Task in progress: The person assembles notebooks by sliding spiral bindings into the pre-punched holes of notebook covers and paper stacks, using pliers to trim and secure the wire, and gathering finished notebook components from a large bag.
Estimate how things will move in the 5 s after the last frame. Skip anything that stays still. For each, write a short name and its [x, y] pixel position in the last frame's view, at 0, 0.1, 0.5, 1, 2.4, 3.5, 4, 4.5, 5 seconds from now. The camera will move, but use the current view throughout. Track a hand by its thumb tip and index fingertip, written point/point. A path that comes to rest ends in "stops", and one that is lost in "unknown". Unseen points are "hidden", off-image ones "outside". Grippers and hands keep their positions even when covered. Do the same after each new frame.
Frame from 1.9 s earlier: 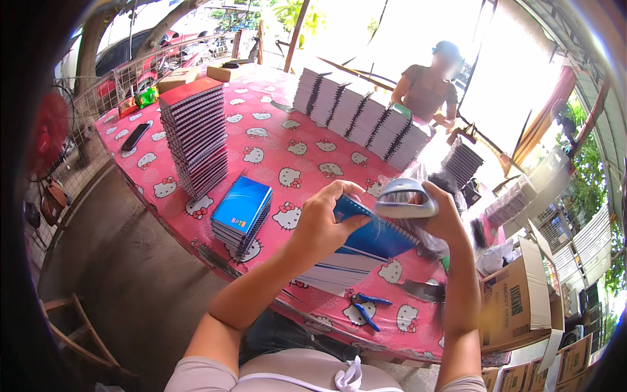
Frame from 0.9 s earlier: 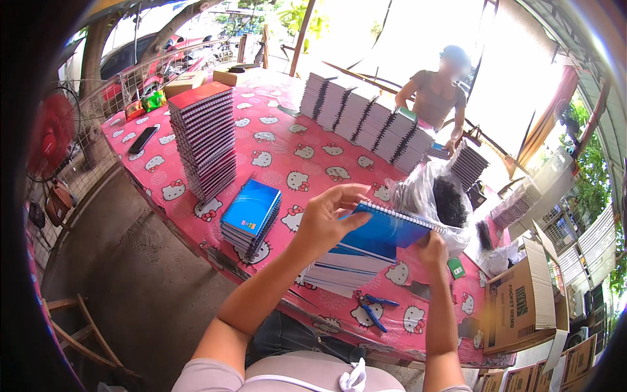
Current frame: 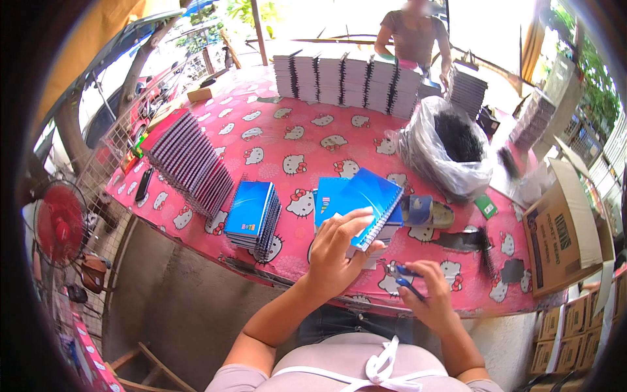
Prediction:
blue notebook: [364, 204] [364, 204] [362, 204] [246, 190] [249, 205] stops
blue notebook: [329, 196] [329, 196] [329, 196] [329, 196] [329, 196] [393, 190] [404, 194] [400, 203] [402, 197]
black spiral coil: [383, 219] [385, 216] [386, 217] [250, 188] hidden hidden hidden hidden hidden
black spiral coil: hidden hidden hidden hidden [481, 236] [413, 180] [398, 180] [400, 190] [400, 197]
left hand: [383, 240]/[365, 232] [384, 246]/[367, 237] [379, 245]/[369, 244] [195, 205]/[185, 196] [373, 176]/[372, 167] [391, 179]/[382, 166] [387, 182]/[381, 172] [379, 184]/[377, 169] [377, 187]/[375, 175]
right hand: [400, 289]/[409, 264] [401, 288]/[413, 260] [391, 286]/[403, 257] [407, 280]/[419, 261] [482, 242]/[487, 243] [411, 182]/[407, 174] [400, 182]/[401, 173] [391, 177]/[402, 174] [383, 175]/[379, 177]

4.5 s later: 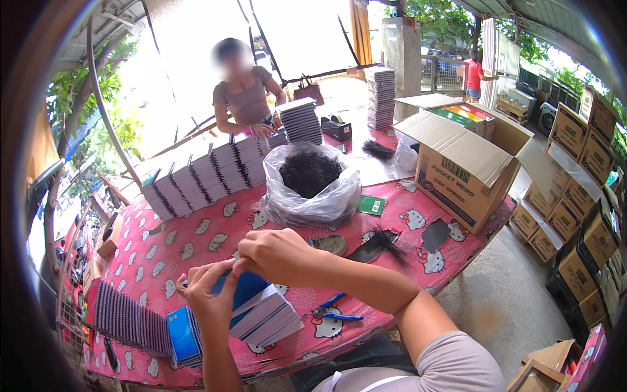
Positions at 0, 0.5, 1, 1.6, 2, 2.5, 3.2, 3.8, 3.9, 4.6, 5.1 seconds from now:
blue slide sandal: [328, 245] [328, 245] [311, 255] [260, 233] [232, 239] [228, 239] [236, 221] [318, 254] [318, 256] [318, 258] [311, 259]
blue notebook: [242, 287] [241, 283] [243, 285] [247, 287] [243, 289] [248, 287] [247, 288] [293, 327] [290, 327] [246, 287] [234, 274]
black spiral coil: [265, 261] [277, 262] [283, 260] [260, 269] [263, 265] [233, 271] [235, 270] [250, 335] [244, 333] [224, 277] [220, 263]
left hand: [238, 272]/[230, 263] [237, 277]/[230, 268] [240, 276]/[226, 261] [244, 275]/[224, 257] [213, 283]/[196, 271] [213, 291]/[195, 274] [214, 293]/[202, 278] [204, 348]/[174, 333] [201, 349]/[168, 333] outside [205, 284]/[191, 275]
right hand: [241, 263]/[250, 254] [249, 257]/[253, 257] [336, 261]/[332, 245] [280, 235]/[260, 219] [257, 236]/[233, 219] [255, 239]/[232, 224] [261, 227]/[247, 206] [341, 258]/[334, 240] [341, 260]/[334, 243] [343, 258]/[335, 244] [267, 188]/[274, 164]

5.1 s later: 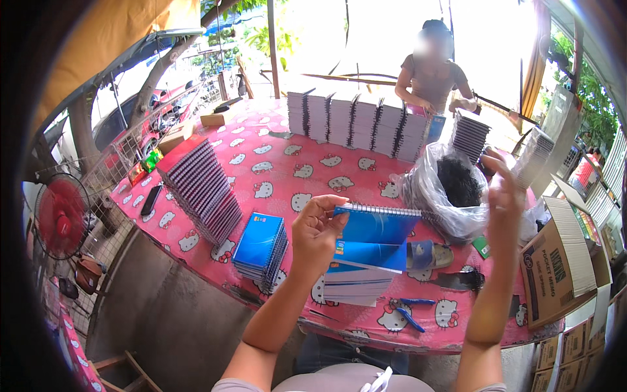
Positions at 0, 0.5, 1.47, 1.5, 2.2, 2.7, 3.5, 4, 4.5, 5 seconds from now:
blue-handled pliers: [409, 311] [409, 311] [409, 311] [409, 307] [397, 302] [395, 306] [430, 307] [439, 310] stops
blue notebook: [376, 226] [373, 243] [395, 238] [388, 236] [370, 249] [367, 253] [249, 233] [261, 238] stops
blue notebook: [370, 256] [370, 256] [370, 256] [370, 256] [370, 256] [370, 256] [370, 256] [398, 248] [413, 252] [398, 254]
black spiral coil: [380, 210] [368, 217] [390, 221] [391, 223] [392, 256] [390, 262] [259, 236] hidden hidden hidden
left hand: [348, 217]/[341, 199] [355, 222]/[351, 205] [377, 228]/[368, 215] [383, 226]/[374, 212] [380, 283]/[379, 274] [371, 288]/[373, 282] [222, 239]/[220, 235] [220, 235]/[216, 220] [351, 245]/[350, 207] [357, 243]/[356, 210]
right hand: [476, 184]/[480, 166] [357, 292]/[394, 220] [416, 303]/[430, 282] [411, 307]/[425, 285] [394, 312]/[407, 289] [391, 319]/[405, 291] [422, 310]/[439, 300] [376, 246]/[388, 237] [378, 248]/[395, 230] [363, 252]/[379, 235]

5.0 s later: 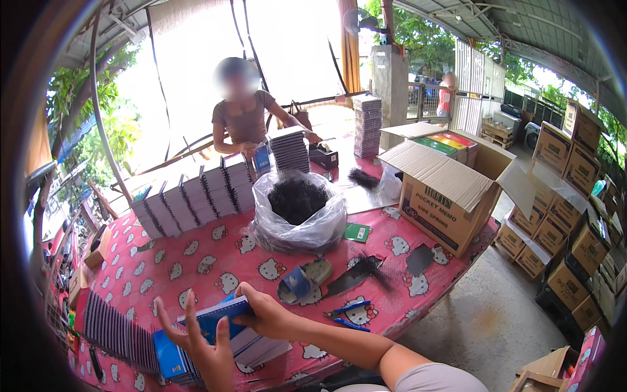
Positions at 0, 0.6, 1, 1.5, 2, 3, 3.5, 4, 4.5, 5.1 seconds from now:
blue slide sandal: [305, 280] [305, 280] [305, 280] [305, 280] [305, 280] [305, 280] [305, 280] [312, 280] [259, 248] [235, 249]
blue notebook: [218, 320] [234, 316] [245, 312] [260, 309] [263, 304] [247, 314] [253, 313] [254, 309] [262, 294] [259, 291]
black spiral coil: hidden [372, 269] [385, 266] [279, 280] [260, 289] [246, 302] [246, 303] [252, 291] [256, 279] [240, 286]
left hand: [217, 318]/[193, 296] [231, 310]/[220, 303] [237, 308]/[226, 295] [245, 301]/[232, 296] [246, 301]/[234, 296] [243, 311]/[230, 300] [238, 311]/[234, 302] [235, 300]/[221, 289] [240, 290]/[222, 281] [214, 298]/[198, 285]
right hand: [235, 319]/[236, 299] [363, 269]/[376, 262] [382, 243]/[377, 238] [275, 287]/[266, 277] [268, 292]/[253, 280] [245, 300]/[249, 294] [247, 300]/[253, 296] [327, 288]/[325, 271] [281, 249]/[260, 234] [247, 256]/[234, 243]

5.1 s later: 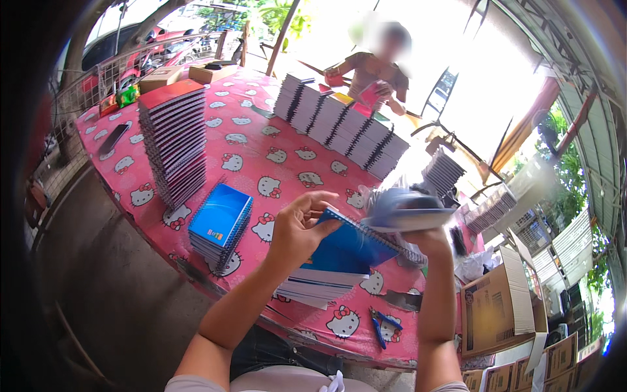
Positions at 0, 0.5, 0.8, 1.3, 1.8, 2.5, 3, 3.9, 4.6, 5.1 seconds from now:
blue slide sandal: [407, 211] [407, 246] [385, 276] stops
blue-handled pliers: [381, 325] [381, 325] [381, 325] [381, 325] [382, 319] [370, 299] [366, 306] [377, 319] stops
blue notebook: [351, 245] [351, 241] [378, 241] [341, 250] [384, 218] [345, 247] [331, 223] [218, 214] [222, 218] [216, 208]
stack of unbound blue notebooks: [318, 281] [318, 281] [318, 281] [318, 281] [318, 281] [318, 281] [318, 281] [318, 281] [318, 281] [320, 262]
black spiral coil: [377, 238] [368, 226] [388, 231] [346, 228] [354, 241] [365, 257] [342, 223] [234, 219] [235, 220] hidden
left hand: [338, 223]/[338, 200] [337, 222]/[339, 207] [349, 227]/[351, 201] [337, 235]/[339, 213] [395, 232]/[395, 218] [351, 280]/[350, 276] [315, 237]/[312, 236] [257, 186]/[255, 183] [253, 176]/[248, 173] [268, 264]/[276, 259]
right hand: [393, 220]/[394, 202] [402, 249]/[411, 236] [423, 268]/[430, 255] [343, 254]/[357, 231] [375, 317]/[395, 301] [360, 308]/[378, 285] [355, 311]/[363, 292] [370, 323]/[382, 313] [366, 323]/[382, 310] [359, 277]/[327, 274]

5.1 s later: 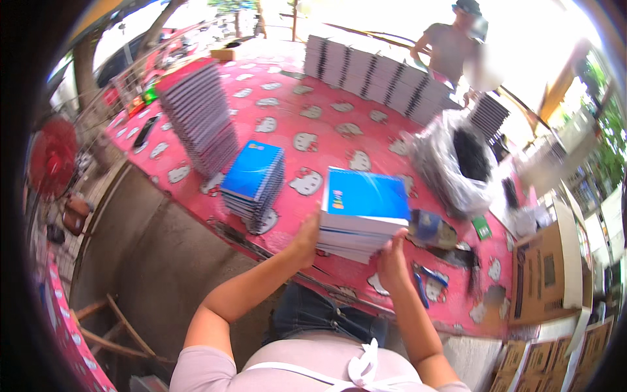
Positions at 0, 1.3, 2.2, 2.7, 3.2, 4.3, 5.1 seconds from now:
stack of unbound blue notebooks: [362, 214] [393, 196] stops
bunch of black spiral coils: hidden [536, 232] [542, 230] [541, 231] [540, 231] [538, 223] [547, 208]
left hand: [311, 220]/[319, 215] [320, 243]/[295, 229] [336, 238]/[315, 222] [338, 240]/[318, 224] [336, 244]/[317, 228] unknown
right hand: [403, 229]/[373, 228] [507, 200]/[519, 194] [541, 223]/[545, 234] [538, 228]/[542, 237] [536, 231]/[540, 238] [525, 232]/[529, 235] [542, 215]/[550, 210]

